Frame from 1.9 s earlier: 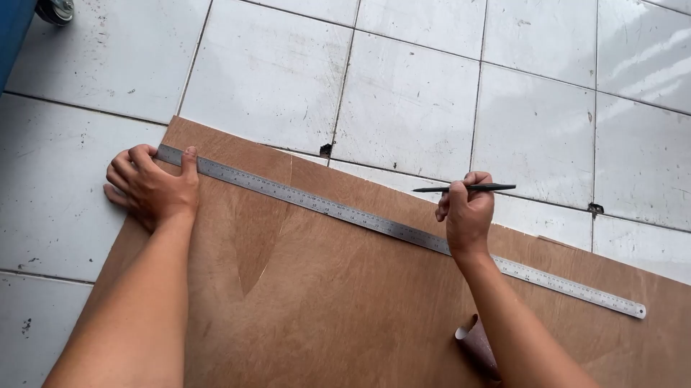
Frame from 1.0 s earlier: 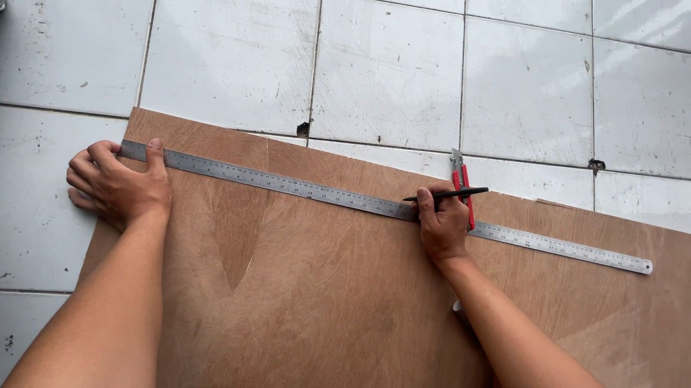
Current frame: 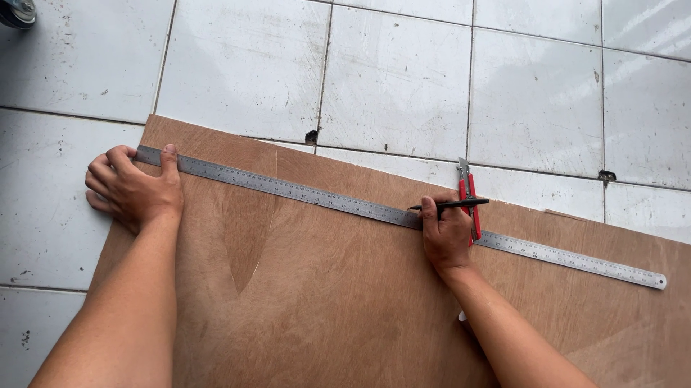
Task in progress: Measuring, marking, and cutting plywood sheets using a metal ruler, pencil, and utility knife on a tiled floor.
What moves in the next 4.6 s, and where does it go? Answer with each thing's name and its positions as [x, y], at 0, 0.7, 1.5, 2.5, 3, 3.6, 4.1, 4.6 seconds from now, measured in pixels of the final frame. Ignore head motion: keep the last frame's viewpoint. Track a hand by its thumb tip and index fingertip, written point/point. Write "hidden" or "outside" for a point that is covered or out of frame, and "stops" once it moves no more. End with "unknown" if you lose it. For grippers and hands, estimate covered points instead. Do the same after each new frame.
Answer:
long steel ruler: [395, 216] [390, 217] [362, 209] [405, 304] outside outside outside outside
black pen: [450, 205] [416, 216] [392, 214] [412, 303] outside outside outside outside
curled maroon sandpaper: [464, 320] [464, 320] hidden outside outside outside outside outside
left hand: [169, 146]/[136, 158] [169, 151]/[137, 162] [216, 177]/[127, 149] [213, 278]/[178, 231] outside outside outside outside
right hand: [426, 199]/[429, 202] [399, 200]/[395, 195] [366, 213]/[382, 202] [379, 299]/[404, 288] outside outside outside outside

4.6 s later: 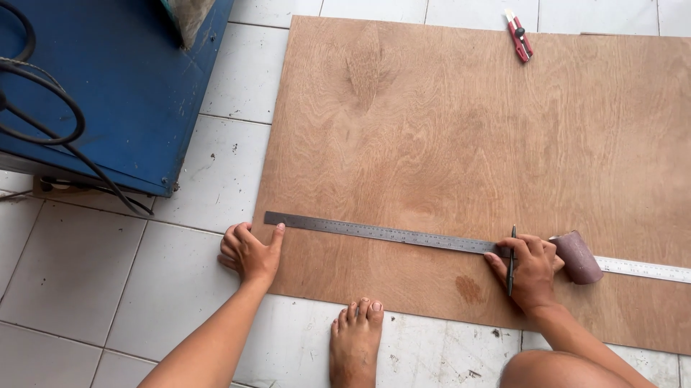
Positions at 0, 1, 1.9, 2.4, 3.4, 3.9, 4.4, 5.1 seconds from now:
long steel ruler: [482, 247] [473, 248] [460, 252] [459, 250] [458, 250] [472, 250] [457, 223] [429, 216]
black pen: [512, 261] [526, 255] [506, 238] [502, 239] [500, 240] [521, 254] [605, 282] [460, 265]
curled maroon sandpaper: [577, 258] [604, 252] [604, 252] [604, 252] [604, 252] [604, 252] outside [688, 354]
left hand: [283, 226]/[252, 226] [292, 219]/[257, 223] [286, 217]/[255, 226] [284, 217]/[253, 227] [285, 217]/[253, 226] [344, 278]/[337, 244] [381, 214]/[368, 186] [448, 228]/[447, 196]
right hand: [488, 254]/[501, 243] [508, 226]/[495, 224] [484, 241]/[479, 237] [481, 241]/[476, 237] [481, 240]/[476, 236] [507, 261]/[520, 242] [591, 292]/[609, 273] [455, 259]/[460, 244]

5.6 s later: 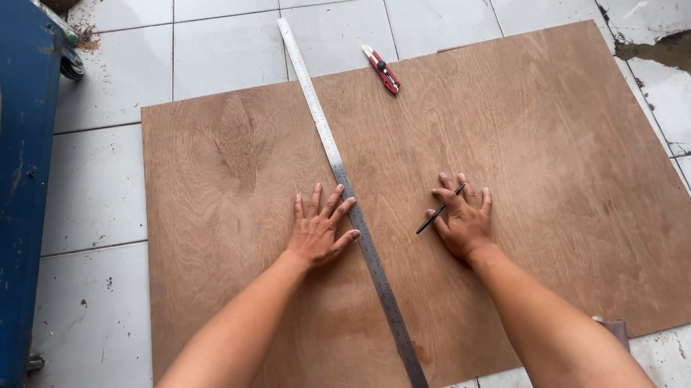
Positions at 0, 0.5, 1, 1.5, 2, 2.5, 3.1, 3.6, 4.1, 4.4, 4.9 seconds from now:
long steel ruler: [352, 205] [336, 177] [335, 174] [340, 190] [351, 188] [351, 188] [351, 188] [357, 195] [366, 215] [365, 204] [375, 209]
black pen: [441, 209] [441, 207] [465, 205] stops
red utility knife: [381, 70] [381, 70] [381, 70] [382, 150] [385, 186] [379, 197] [391, 205] [399, 213] [467, 313] [449, 324] [448, 367]
left hand: [357, 232]/[352, 200] [342, 140]/[324, 110] [343, 137]/[321, 97] [343, 137]/[323, 102] [335, 162]/[315, 137] [324, 333]/[311, 286] [284, 252]/[289, 230] [329, 144]/[327, 115] [334, 158]/[339, 124] [335, 155]/[340, 121] [335, 154]/[344, 120]
right hand: [430, 213]/[436, 195] [444, 208]/[437, 180] [425, 125]/[438, 92] [382, 150]/[391, 130] [386, 195]/[393, 173] [381, 218]/[383, 197] [393, 221]/[399, 206] [392, 222]/[401, 214] [465, 326]/[458, 324] [424, 319]/[436, 320] unknown

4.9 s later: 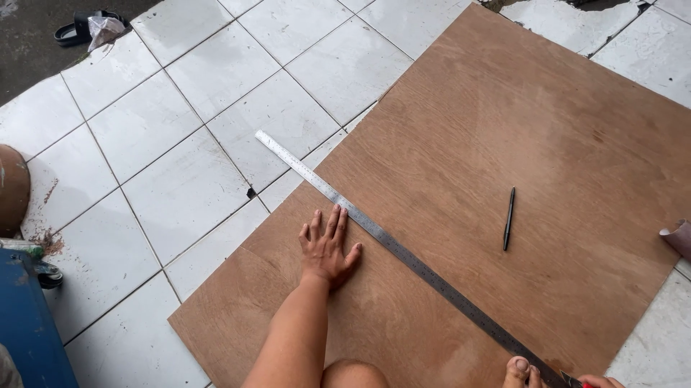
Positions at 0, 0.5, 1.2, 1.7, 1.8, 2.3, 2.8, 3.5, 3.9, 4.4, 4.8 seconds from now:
long steel ruler: [395, 249] [392, 253] [374, 257] [369, 252] [368, 250] [373, 252] [379, 257] [394, 250] [375, 232] [381, 235] [381, 235]
red utility knife: [583, 370] outside outside outside outside outside outside [454, 216] [344, 177] [327, 176] [335, 183]

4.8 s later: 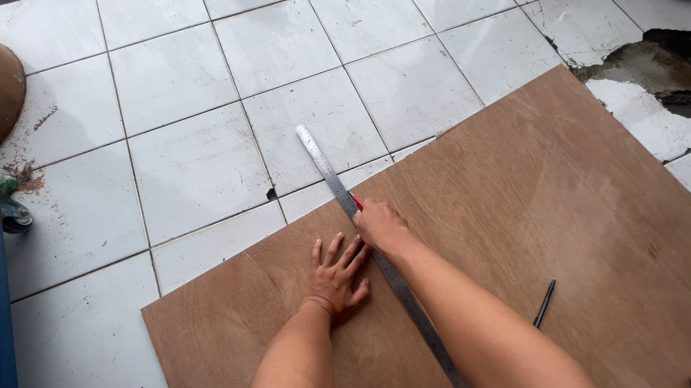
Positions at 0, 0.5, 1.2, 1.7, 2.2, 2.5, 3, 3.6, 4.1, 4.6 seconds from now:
long steel ruler: [377, 254] [381, 256] [399, 274] [400, 273] [402, 279] [401, 286] [400, 279] [398, 278] [380, 295] [351, 280]
red utility knife: [358, 203] [378, 230] [425, 296] [463, 359] outside outside outside outside outside [413, 228]
left hand: [364, 279]/[368, 243] [365, 282]/[371, 244] [368, 277]/[374, 242] [371, 279]/[376, 244] [377, 282]/[377, 246] [378, 284]/[376, 247] [376, 282]/[373, 246] [375, 289]/[374, 247] [356, 297]/[356, 256] [339, 309]/[337, 269]
right hand: [360, 212]/[371, 214] [381, 243]/[392, 243] [426, 313]/[439, 313] [467, 378]/[480, 380] outside outside outside outside outside [410, 242]/[414, 239]

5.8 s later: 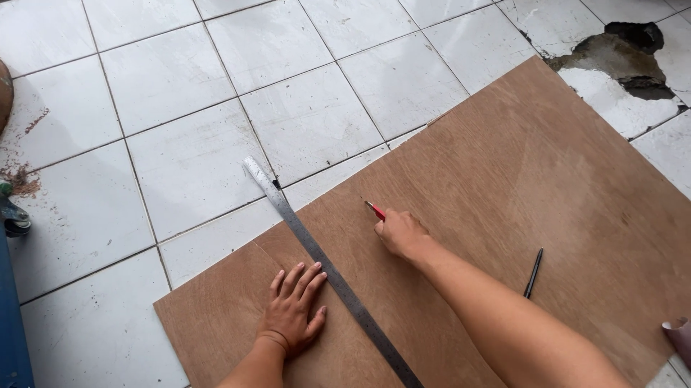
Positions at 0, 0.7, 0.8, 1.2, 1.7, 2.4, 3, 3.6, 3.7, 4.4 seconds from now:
long steel ruler: [334, 278] [356, 313] [359, 314] [352, 302] [359, 312] [332, 270] [350, 297] [362, 308] [361, 307] [356, 305]
red utility knife: [378, 212] [480, 357] [498, 381] outside outside [365, 195] [430, 281] outside outside [517, 328]
left hand: [321, 307]/[320, 272] [326, 311]/[326, 275] [327, 312]/[326, 276] [327, 309]/[320, 270] [330, 315]/[321, 274] [330, 315]/[326, 275] [331, 317]/[327, 277] [330, 310]/[325, 270] [331, 309]/[324, 270] [322, 305]/[320, 268]
right hand: [381, 226]/[387, 230] [486, 372]/[494, 373] outside outside outside [366, 206]/[376, 208] [433, 294]/[442, 293] outside outside [534, 355]/[534, 345]

